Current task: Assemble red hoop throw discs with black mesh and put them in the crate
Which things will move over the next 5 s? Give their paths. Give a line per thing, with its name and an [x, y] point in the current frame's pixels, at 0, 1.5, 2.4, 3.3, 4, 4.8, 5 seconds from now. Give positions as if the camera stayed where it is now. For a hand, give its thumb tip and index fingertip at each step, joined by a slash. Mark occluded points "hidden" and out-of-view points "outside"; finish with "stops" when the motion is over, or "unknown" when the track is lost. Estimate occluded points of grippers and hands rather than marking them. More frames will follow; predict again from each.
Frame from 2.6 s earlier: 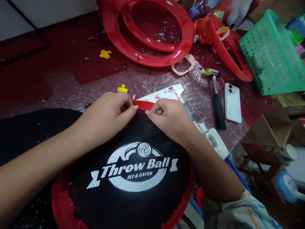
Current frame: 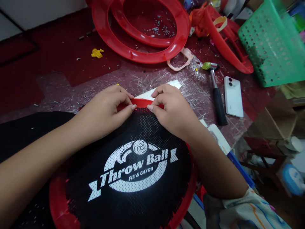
red hoop with black Throw Ball mesh: [125, 170] [118, 173] [124, 172] [122, 172] [118, 174] [111, 174] [112, 173]
left hand: [134, 106]/[130, 111] [118, 107]/[114, 112] [138, 106]/[134, 111] [135, 109]/[131, 112] [143, 110]/[135, 117] [132, 109]/[118, 117] [141, 112]/[138, 115]
right hand: [152, 103]/[154, 111] [152, 110]/[156, 118] [153, 107]/[154, 112] [162, 115]/[165, 122] [156, 109]/[154, 117] [153, 117]/[153, 122] [152, 113]/[154, 120]

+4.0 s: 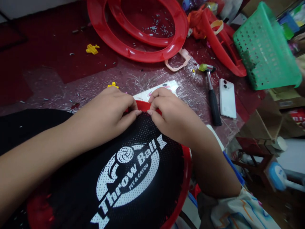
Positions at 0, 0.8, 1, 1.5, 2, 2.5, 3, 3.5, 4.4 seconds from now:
red hoop with black Throw Ball mesh: [113, 175] [106, 175] [106, 174] [109, 174] [110, 175] [111, 175] [111, 175] [111, 175] [130, 170]
left hand: [140, 110]/[131, 117] [128, 108]/[114, 116] [138, 112]/[135, 114] [136, 108]/[130, 113] [136, 108]/[128, 113] [137, 107]/[128, 113] stops
right hand: [153, 109]/[151, 117] [150, 116]/[150, 122] [149, 113]/[151, 119] [149, 105]/[150, 113] [147, 107]/[150, 114] [150, 108]/[150, 115] [158, 113]/[160, 119] [158, 110]/[159, 117] [151, 113]/[154, 105]

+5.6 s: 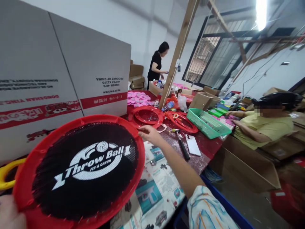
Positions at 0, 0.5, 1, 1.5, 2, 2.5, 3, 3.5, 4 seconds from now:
red hoop with black Throw Ball mesh: [83, 169] [90, 174] [96, 178] [98, 175] [98, 174] [83, 156] [60, 141] [61, 142] [52, 140]
red plastic cover ring: [182, 122] [182, 115] [176, 114] [117, 164] [108, 168] [103, 152] [111, 139] [101, 142] [94, 140]
right hand: [141, 128]/[144, 125] [181, 118]/[184, 117] [187, 123]/[197, 119] [131, 142]/[134, 139] [124, 150]/[129, 140] [41, 217]/[69, 152] [53, 164]/[72, 125] [46, 175]/[64, 133] [36, 181]/[56, 138]

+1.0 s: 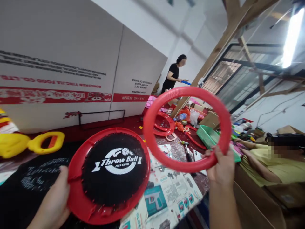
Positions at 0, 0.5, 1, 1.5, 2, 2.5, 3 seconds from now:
red hoop with black Throw Ball mesh: [111, 173] [112, 171] [112, 169] [119, 151] [112, 134] [110, 135] [106, 131]
red plastic cover ring: [187, 130] [119, 164] [111, 166] [116, 148] [126, 138] [117, 139] [111, 135]
left hand: [71, 167]/[90, 162] [75, 162]/[91, 161] [89, 168]/[90, 165] unknown
right hand: [210, 145]/[217, 143] [149, 147]/[150, 144] [138, 153]/[144, 144] [87, 196]/[107, 143] [114, 153]/[122, 123] [102, 160]/[114, 127] [95, 163]/[108, 130]

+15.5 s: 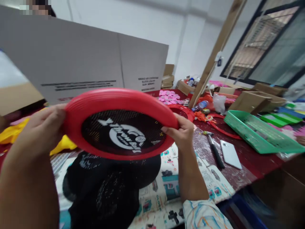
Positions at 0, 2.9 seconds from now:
right hand: [159, 126]/[162, 118] outside

